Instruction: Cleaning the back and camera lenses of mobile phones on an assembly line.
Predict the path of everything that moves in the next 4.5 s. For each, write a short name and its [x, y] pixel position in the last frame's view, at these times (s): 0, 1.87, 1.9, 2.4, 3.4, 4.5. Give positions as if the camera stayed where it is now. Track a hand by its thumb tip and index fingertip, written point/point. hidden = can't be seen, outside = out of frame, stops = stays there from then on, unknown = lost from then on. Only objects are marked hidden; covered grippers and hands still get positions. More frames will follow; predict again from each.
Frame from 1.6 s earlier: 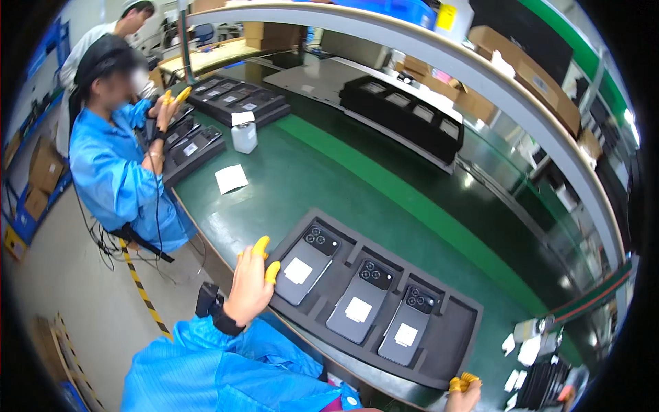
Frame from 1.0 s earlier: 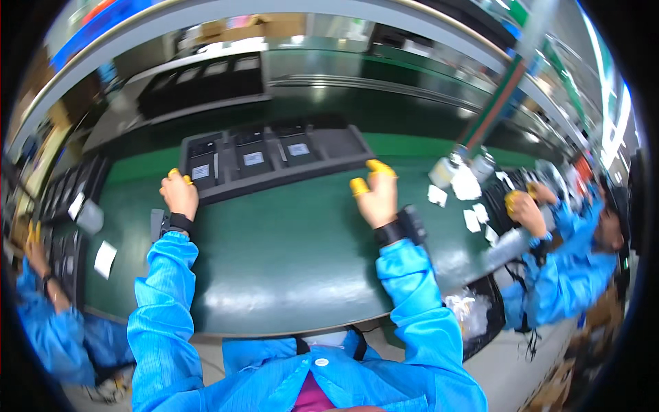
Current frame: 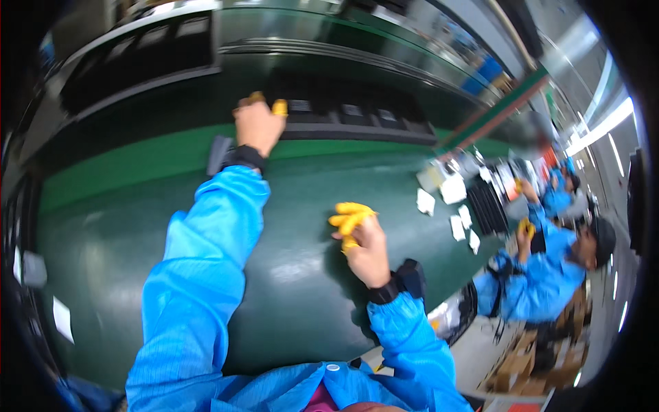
black foam tray with three phones: [345, 111] [407, 120] stops
black foam tray with four phones: [139, 56] [141, 65] [141, 67] [158, 193] [209, 246] [258, 331]
gray smartphone with white label: hidden hidden hidden [75, 189] [114, 249] [157, 345]
gray smartphone with white label: hidden hidden hidden [106, 188] [169, 245] [220, 335]
gray smartphone with white label: hidden hidden hidden [151, 187] [238, 237] [292, 314]
gray smartphone with white label: hidden hidden hidden [215, 197] [312, 228] [361, 292]
left hand: [280, 107]/[260, 104] [148, 99]/[156, 78] [146, 106]/[153, 87] [171, 247]/[175, 239] [82, 250]/[73, 246] [126, 359]/[117, 352]
right hand: [347, 244]/[339, 229] [341, 255]/[327, 236] [342, 256]/[328, 238] [342, 229]/[334, 204] [336, 216]/[354, 204] [386, 285]/[395, 270]

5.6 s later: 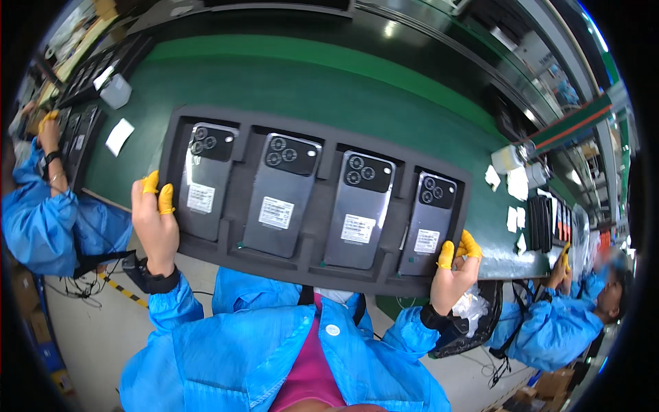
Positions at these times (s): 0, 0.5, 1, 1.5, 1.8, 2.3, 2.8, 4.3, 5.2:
black foam tray with four phones: [317, 204] [317, 201] [328, 195] [331, 188] stops
gray smartphone with white label: [205, 183] [211, 183] [212, 178] [224, 171] [224, 171] [230, 179] [229, 162] [230, 132] [230, 132]
gray smartphone with white label: [280, 196] [285, 197] [288, 192] [291, 184] [291, 184] [291, 184] [291, 184] [307, 151] [298, 148]
gray smartphone with white label: [360, 211] [363, 212] [376, 212] [369, 201] [369, 201] [369, 201] [369, 201] [379, 159] [377, 156]
gray smartphone with white label: [428, 227] [430, 226] [443, 231] [427, 217] [427, 217] [426, 219] [429, 209] hidden [432, 190]
left hand: [165, 190]/[157, 178] [170, 187]/[161, 175] [169, 178]/[160, 163] [183, 150]/[168, 130] [233, 130]/[226, 119] [250, 124]/[247, 124] [253, 113]/[245, 103] [332, 106]/[317, 83] [225, 181]/[210, 130]
right hand: [446, 244]/[461, 234] [450, 242]/[462, 234] [463, 242]/[479, 234] [470, 219]/[486, 213] [438, 186]/[448, 175] [419, 170]/[429, 174] [420, 162]/[437, 157] [377, 118]/[394, 98] [438, 236]/[452, 222]

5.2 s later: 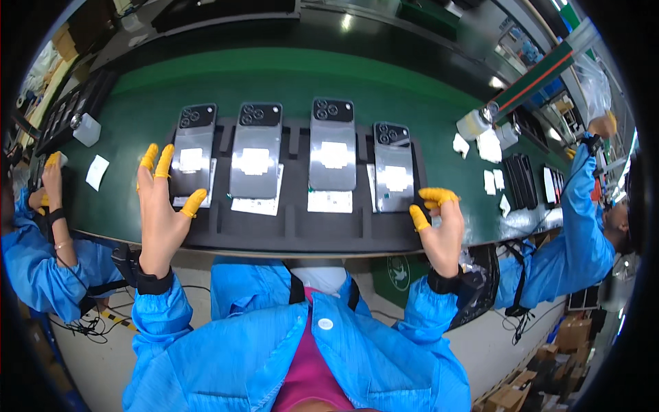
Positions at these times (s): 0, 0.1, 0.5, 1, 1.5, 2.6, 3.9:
clear protective films: hidden hidden [391, 170] [395, 174] [356, 127] [349, 111] [248, 84]
left hand: [196, 196]/[174, 150] [209, 198]/[191, 152] [333, 269]/[349, 237] [387, 266]/[393, 221] [383, 280]/[390, 245] [349, 249]/[346, 200] [274, 245]/[261, 192]
right hand: [412, 212]/[423, 196] [407, 214]/[413, 202] [384, 214]/[388, 205] [407, 188]/[402, 185] [336, 162]/[340, 152] [344, 81]/[332, 74] [253, 47]/[241, 39]

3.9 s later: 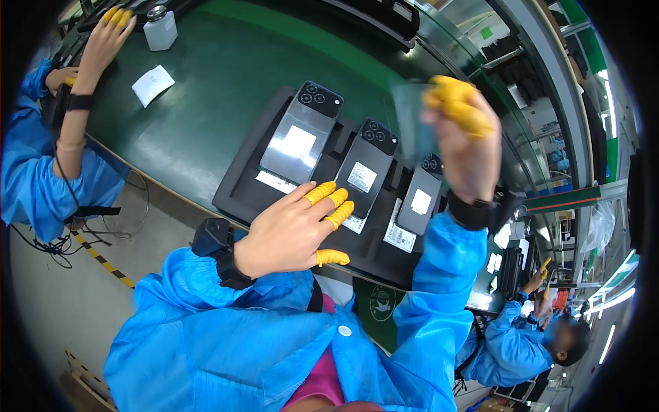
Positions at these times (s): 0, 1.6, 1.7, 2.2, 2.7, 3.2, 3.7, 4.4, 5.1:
clear protective films: [414, 118] [515, 342] [500, 365] [432, 337] hidden hidden hidden hidden hidden
left hand: [342, 257]/[348, 205] [277, 225]/[273, 169] [281, 197]/[280, 150] [244, 173]/[243, 146] [262, 181]/[258, 151] [304, 259]/[316, 225] [305, 273]/[323, 234] [308, 263]/[318, 235] [309, 267]/[314, 239]
right hand: [449, 102]/[439, 83] [519, 357]/[526, 336] [501, 387]/[513, 368] [450, 298]/[450, 298] [440, 300]/[441, 294] [479, 248]/[486, 238] [486, 230]/[486, 222] [476, 234]/[474, 216] [479, 244]/[485, 232]

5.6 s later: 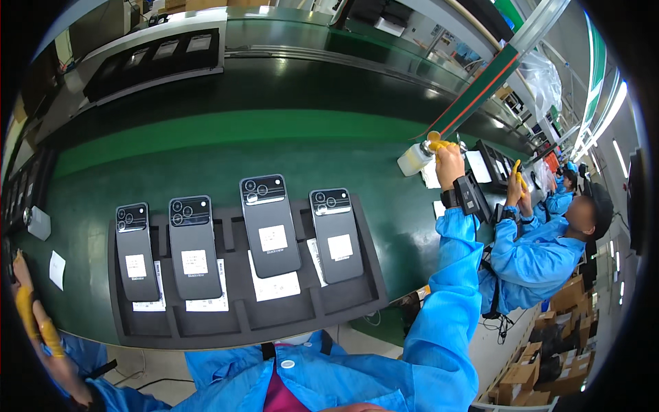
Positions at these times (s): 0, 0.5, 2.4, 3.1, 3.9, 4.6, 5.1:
white cleaning wipe: [432, 146] [433, 143] [328, 198] [323, 219] [328, 196] [332, 186] [341, 192]
right hand: [436, 155]/[433, 150] [440, 153]/[436, 148] [353, 224]/[333, 205] [349, 248]/[331, 226] [359, 213]/[342, 201] [365, 199]/[348, 188] [372, 207]/[356, 192]

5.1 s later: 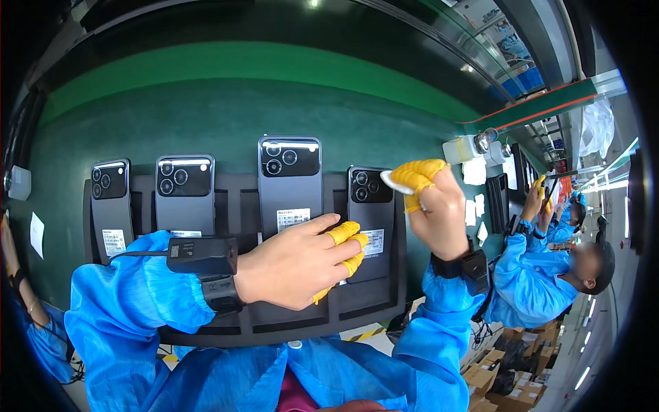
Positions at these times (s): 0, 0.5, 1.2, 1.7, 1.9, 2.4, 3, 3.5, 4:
white cleaning wipe: [394, 181] [347, 186] [365, 162] [367, 172] [409, 171] [413, 181] [356, 165] [372, 173] [368, 171]
right hand: [413, 198]/[402, 178] [364, 206]/[353, 186] [381, 179]/[366, 161] [386, 190]/[369, 173] [426, 186]/[412, 169] [429, 195]/[420, 182] [376, 178]/[360, 164] [391, 189]/[381, 177] [386, 184]/[376, 169]

